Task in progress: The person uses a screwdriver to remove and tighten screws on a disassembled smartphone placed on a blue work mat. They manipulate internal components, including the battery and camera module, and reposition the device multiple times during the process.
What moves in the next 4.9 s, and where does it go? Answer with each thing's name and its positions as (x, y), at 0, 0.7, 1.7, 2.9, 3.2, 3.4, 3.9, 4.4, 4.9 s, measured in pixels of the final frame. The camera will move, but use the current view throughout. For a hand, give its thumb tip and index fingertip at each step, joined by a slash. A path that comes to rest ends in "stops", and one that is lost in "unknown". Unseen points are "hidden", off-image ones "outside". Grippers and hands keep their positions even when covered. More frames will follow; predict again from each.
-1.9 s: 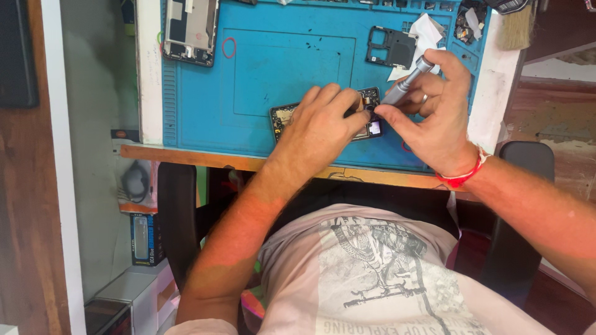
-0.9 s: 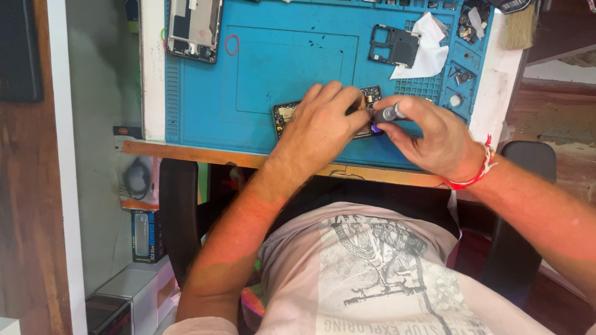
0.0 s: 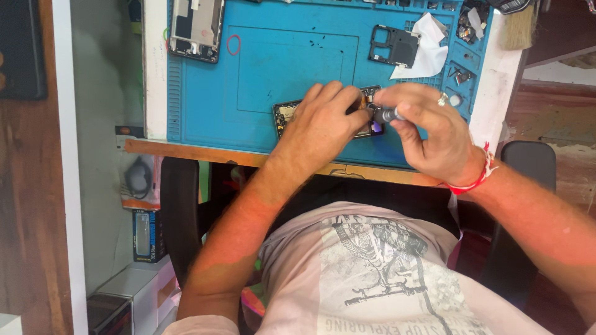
left hand: (361, 127)/(363, 119) (356, 127)/(362, 120) (357, 132)/(362, 122) (358, 131)/(364, 119) (335, 97)/(338, 92) (317, 40)/(315, 36) (307, 42)/(308, 33) (324, 90)/(314, 86) (349, 113)/(344, 111)
right hand: (388, 122)/(401, 101) (391, 123)/(398, 105) (398, 123)/(405, 107) (393, 121)/(406, 102) (398, 122)/(413, 104) (397, 122)/(409, 100) (390, 122)/(404, 100) (391, 124)/(407, 100) (390, 124)/(412, 93)

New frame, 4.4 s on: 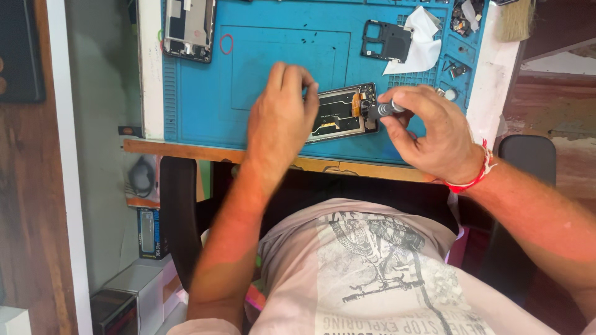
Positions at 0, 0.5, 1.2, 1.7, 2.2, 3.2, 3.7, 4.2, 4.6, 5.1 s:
silver precision screwdriver: (385, 109) (385, 107) (436, 82) (434, 86) (433, 76) (391, 85) (387, 90) (374, 102) stops
left hand: (315, 87)/(305, 82) (341, 109)/(337, 108) (363, 116)/(373, 120) (365, 114)/(376, 118) (354, 112)/(372, 102) (374, 153)/(367, 114) (372, 153)/(366, 114) stops
right hand: (384, 119)/(396, 95) (383, 119)/(402, 88) (411, 104)/(496, 46) (409, 107)/(492, 51) (409, 97)/(491, 41) (389, 107)/(417, 55) (385, 109)/(410, 62) (372, 120)/(377, 86) (376, 111)/(380, 89) (364, 117)/(377, 87)

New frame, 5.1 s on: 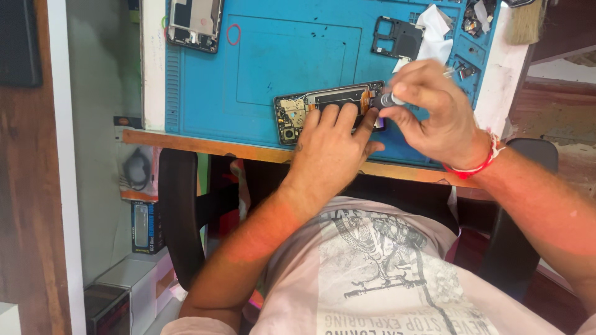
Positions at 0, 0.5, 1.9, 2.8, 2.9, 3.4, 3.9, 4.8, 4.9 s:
opened blue-framed smartphone: (330, 111) (330, 111) (336, 114) (336, 113) (334, 113) (333, 113) (335, 114) (336, 107) (338, 100)
silver precision screwdriver: (386, 100) (400, 89) (450, 57) (452, 59) (450, 58) (450, 58) (447, 61) (450, 75) (446, 92)
left hand: (379, 148)/(372, 109) (379, 155)/(371, 118) (395, 150)/(385, 112) (387, 157)/(383, 113) (387, 156)/(381, 113) (381, 156)/(378, 110) (391, 162)/(382, 111) (357, 139)/(351, 78) (355, 127)/(349, 65)
right hand: (375, 114)/(394, 82) (387, 103)/(409, 66) (424, 77)/(455, 22) (422, 81)/(445, 25) (421, 81)/(443, 26) (420, 82)/(439, 27) (419, 86)/(434, 30) (412, 102)/(424, 65) (397, 107)/(407, 84)

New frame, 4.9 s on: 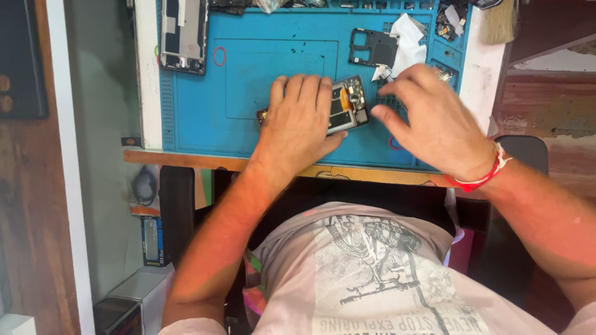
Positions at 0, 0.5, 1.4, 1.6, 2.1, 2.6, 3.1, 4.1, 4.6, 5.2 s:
opened blue-framed smartphone: (321, 111) (370, 96) (373, 99) (373, 101) (377, 103) (378, 106) (375, 108) (379, 108) stops
silver precision screwdriver: (393, 100) (381, 162) stops
left hand: (341, 135)/(328, 78) (388, 82)/(371, 22) (381, 63)/(372, 35) (381, 63)/(371, 38) (385, 67)/(370, 43) (390, 82)/(375, 32) (395, 87)/(383, 46) (392, 70)/(381, 45) (397, 72)/(385, 37) (374, 69)/(379, 29)
right hand: (375, 114)/(383, 92) (402, 86)/(401, 66) (399, 89)/(402, 62) (400, 89)/(401, 63) (402, 90)/(402, 63) (405, 92)/(404, 64) (406, 95)/(403, 58) (409, 92)/(406, 60) (412, 88)/(411, 56) (419, 82)/(416, 48)

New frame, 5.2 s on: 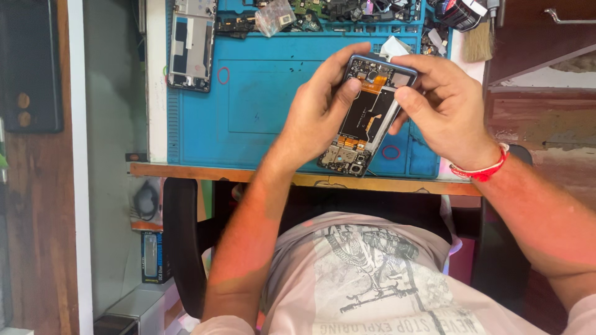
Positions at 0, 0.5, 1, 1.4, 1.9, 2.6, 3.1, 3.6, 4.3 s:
opened blue-framed smartphone: (367, 115) (373, 116) (374, 114) (386, 121) (388, 122) (390, 123) (390, 125) (394, 127) (396, 128)
left hand: (359, 82)/(362, 47) (359, 81)/(357, 47) (362, 76)/(362, 45) (371, 99)/(373, 43) (375, 99)/(379, 47) (378, 88)/(381, 58) (374, 89)/(378, 60) (380, 102)/(385, 64) (386, 102)/(391, 60)
right hand: (401, 92)/(396, 62) (404, 97)/(402, 64) (395, 86)/(392, 61) (382, 84)/(385, 72) (387, 83)/(390, 80) (390, 83)/(392, 75) (391, 91)/(391, 82) (391, 91)/(395, 86) (399, 90)/(399, 89)

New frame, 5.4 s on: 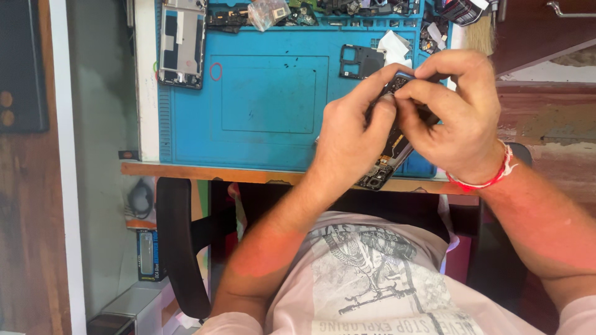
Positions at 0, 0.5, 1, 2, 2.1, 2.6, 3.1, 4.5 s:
opened blue-framed smartphone: (399, 132) (398, 131) (398, 130) (399, 128) (398, 127) (405, 129) (413, 132) (424, 129)
left hand: (387, 97)/(399, 62) (388, 99)/(408, 74) (390, 100)/(410, 73) (392, 91)/(404, 71) (390, 91)/(400, 71) (398, 97)/(404, 68) (408, 105)/(414, 80) (410, 105)/(420, 80)
right hand: (406, 95)/(408, 90) (408, 99)/(411, 94) (406, 97)/(419, 94) (412, 97)/(421, 92) (409, 97)/(419, 90) (421, 102)/(410, 96) (430, 103)/(419, 105) (425, 124)/(470, 130)

